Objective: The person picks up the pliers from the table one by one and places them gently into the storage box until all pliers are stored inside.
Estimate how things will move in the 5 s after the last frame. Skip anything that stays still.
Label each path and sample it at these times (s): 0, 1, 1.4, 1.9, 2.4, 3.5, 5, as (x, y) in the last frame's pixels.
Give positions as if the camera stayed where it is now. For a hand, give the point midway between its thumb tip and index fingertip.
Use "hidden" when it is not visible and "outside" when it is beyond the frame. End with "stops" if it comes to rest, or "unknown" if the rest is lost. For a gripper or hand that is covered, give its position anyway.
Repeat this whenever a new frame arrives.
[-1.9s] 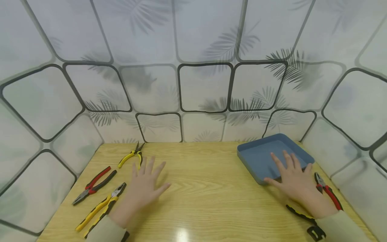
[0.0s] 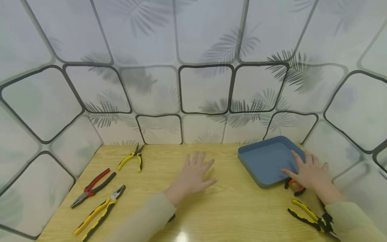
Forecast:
blue rectangular storage tray: (274, 161) (274, 161) (274, 161) (274, 160) (274, 160) (267, 161) (249, 165)
left hand: (215, 168) (239, 167) unknown
right hand: (286, 160) (294, 159) (294, 160) (295, 160) (295, 160) (289, 162) (272, 171)

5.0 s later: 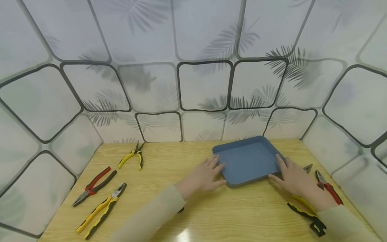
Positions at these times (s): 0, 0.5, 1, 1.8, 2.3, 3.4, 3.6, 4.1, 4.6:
blue rectangular storage tray: (249, 161) (241, 162) (232, 164) (221, 167) (213, 170) (203, 173) stops
left hand: (225, 171) (215, 170) (205, 169) (193, 171) (182, 173) (169, 176) (168, 176) (168, 176) (171, 174)
right hand: (272, 166) (264, 172) (257, 178) (248, 186) (243, 191) (235, 197) (234, 197) (235, 197) (238, 195)

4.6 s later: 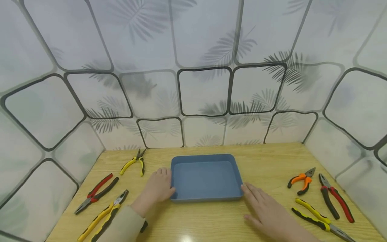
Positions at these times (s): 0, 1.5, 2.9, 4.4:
right hand: (241, 200) (268, 197) (294, 203) (298, 211)

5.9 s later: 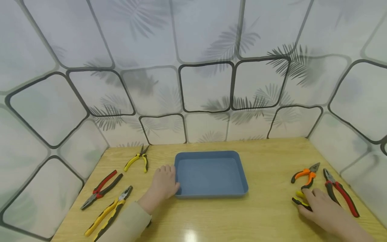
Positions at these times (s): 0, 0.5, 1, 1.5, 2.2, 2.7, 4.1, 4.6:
large yellow and black long-nose pliers: (306, 203) (305, 200) (303, 196) (300, 192) (293, 188) (287, 183) (271, 175) (264, 170)
right hand: (297, 199) (294, 196) (292, 194) (288, 189) (280, 186) (274, 183) (258, 172) (251, 169)

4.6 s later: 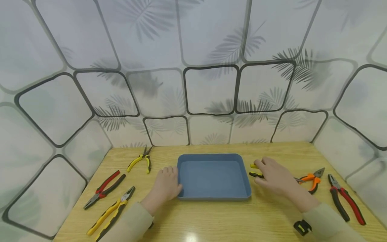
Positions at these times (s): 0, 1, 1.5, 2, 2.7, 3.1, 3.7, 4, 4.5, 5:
large yellow and black long-nose pliers: (267, 173) (253, 171) (247, 167) (242, 165) (235, 164) (229, 164) (221, 163) stops
right hand: (255, 173) (241, 170) (236, 168) (230, 164) (224, 164) (220, 165) (211, 164) (209, 164) stops

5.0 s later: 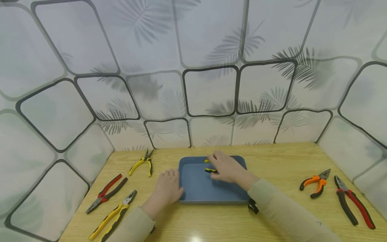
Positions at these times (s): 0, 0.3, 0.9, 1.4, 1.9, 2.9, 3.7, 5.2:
right hand: (209, 167) (208, 167) (208, 167) (209, 168) (212, 168) (218, 165) (225, 163) (237, 163)

